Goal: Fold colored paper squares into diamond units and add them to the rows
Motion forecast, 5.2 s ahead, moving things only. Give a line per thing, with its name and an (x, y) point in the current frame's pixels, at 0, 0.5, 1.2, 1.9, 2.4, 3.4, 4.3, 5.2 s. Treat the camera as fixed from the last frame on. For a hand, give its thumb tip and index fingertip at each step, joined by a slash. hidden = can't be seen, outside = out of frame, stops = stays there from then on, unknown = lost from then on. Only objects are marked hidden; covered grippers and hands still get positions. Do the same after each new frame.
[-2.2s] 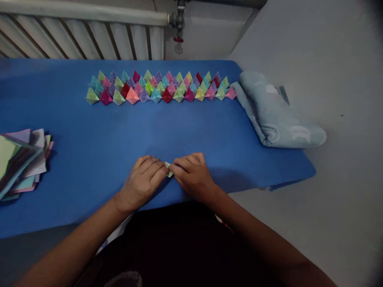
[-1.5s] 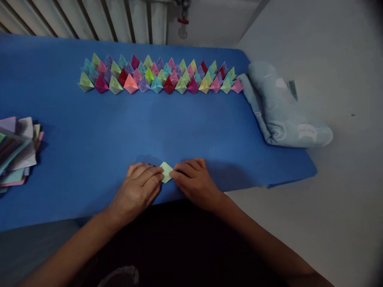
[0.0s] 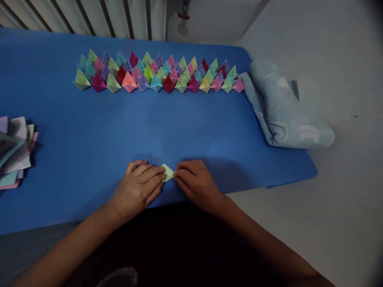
left hand: (162, 180)/(169, 176) (164, 173)/(166, 173) (166, 168)/(163, 172) (165, 168)/(159, 168) (161, 183)/(167, 175) (155, 185)/(163, 176) (146, 187)/(156, 177) (164, 172)/(165, 171)
right hand: (175, 176)/(173, 175) (174, 172)/(173, 175) (172, 170)/(175, 175) (172, 170)/(175, 174) (172, 170)/(176, 174) (165, 172)/(162, 174) (176, 171)/(178, 172) (180, 165)/(183, 166)

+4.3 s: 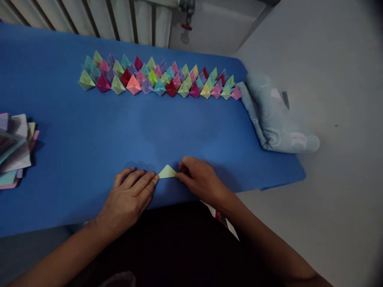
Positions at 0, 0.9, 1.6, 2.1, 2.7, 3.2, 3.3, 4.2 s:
light green folded paper: (168, 172) (172, 172) (171, 162) (172, 168) (174, 168) (171, 171) (171, 173) (175, 183)
left hand: (151, 188)/(161, 178) (168, 173)/(169, 172) (167, 166)/(171, 161) (171, 164)/(172, 159) (174, 168)/(171, 159) (177, 177)/(170, 162) (177, 180)/(171, 164) (179, 188)/(174, 195)
right hand: (179, 173)/(181, 173) (185, 167)/(187, 168) (175, 167)/(178, 167) (176, 165)/(172, 162) (183, 172)/(173, 171) (174, 175)/(174, 176) (174, 176)/(174, 177) (175, 175)/(177, 181)

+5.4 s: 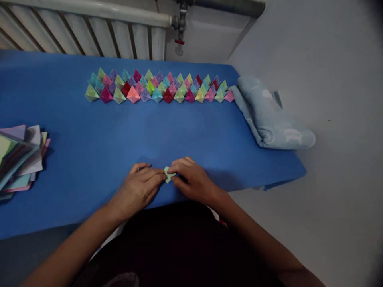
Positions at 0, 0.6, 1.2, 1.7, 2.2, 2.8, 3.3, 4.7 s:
left hand: (159, 180)/(169, 178) (162, 178)/(166, 176) (162, 174)/(164, 174) (164, 171)/(163, 174) (163, 169)/(160, 173) (161, 168)/(158, 170) (163, 180)/(169, 174) (164, 172)/(164, 171)
right hand: (172, 175)/(166, 175) (173, 177)/(169, 178) (174, 172)/(172, 175) (174, 170)/(172, 174) (175, 169)/(173, 174) (169, 169)/(173, 171) (169, 169)/(173, 172) (186, 163)/(185, 162)

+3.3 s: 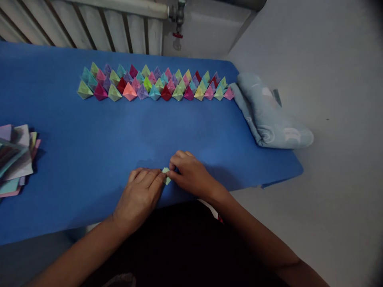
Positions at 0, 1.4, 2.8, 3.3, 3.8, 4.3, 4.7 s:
left hand: (162, 182)/(168, 176) (163, 173)/(162, 172) (164, 177)/(167, 176) (163, 180)/(168, 177) (166, 175)/(165, 175) (165, 176)/(165, 176) (166, 173)/(163, 178)
right hand: (168, 170)/(173, 173) (185, 165)/(185, 163) (173, 178)/(169, 174) (174, 176)/(171, 176) (172, 173)/(171, 170) (172, 174)/(169, 171) (173, 171)/(172, 174)

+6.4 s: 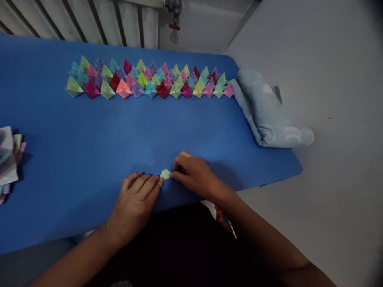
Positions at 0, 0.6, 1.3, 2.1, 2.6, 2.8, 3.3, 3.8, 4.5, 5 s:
light green folded paper: (166, 175) (165, 176) (156, 175) (159, 142) (144, 121) (144, 120) (146, 123) (146, 123) (143, 119) (138, 115)
left hand: (152, 190)/(165, 179) (153, 187)/(165, 180) (145, 178)/(148, 172) (138, 128)/(140, 126) (139, 117)/(142, 115) (141, 119)/(144, 116) (143, 119)/(144, 120) (143, 120)/(146, 121) (136, 117)/(137, 121) (140, 120)/(139, 117)
right hand: (172, 172)/(175, 173) (173, 172)/(177, 174) (177, 172)/(174, 171) (170, 143)/(164, 144) (157, 121)/(149, 121) (151, 119)/(146, 117) (148, 121)/(145, 123) (149, 120)/(145, 123) (153, 117)/(149, 120) (149, 116)/(146, 119)

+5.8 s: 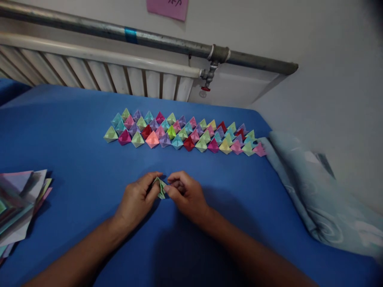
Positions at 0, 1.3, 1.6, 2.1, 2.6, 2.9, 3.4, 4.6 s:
light green folded paper: (161, 188) (162, 186) (161, 181) (162, 188) (164, 192) (163, 190) (166, 194) (166, 191)
left hand: (158, 181)/(164, 176) (160, 180)/(161, 179) (162, 178)/(159, 176) (162, 179)/(161, 175) (164, 189)/(165, 187) (162, 183)/(163, 185) (163, 186)/(165, 189) (162, 186)/(162, 184)

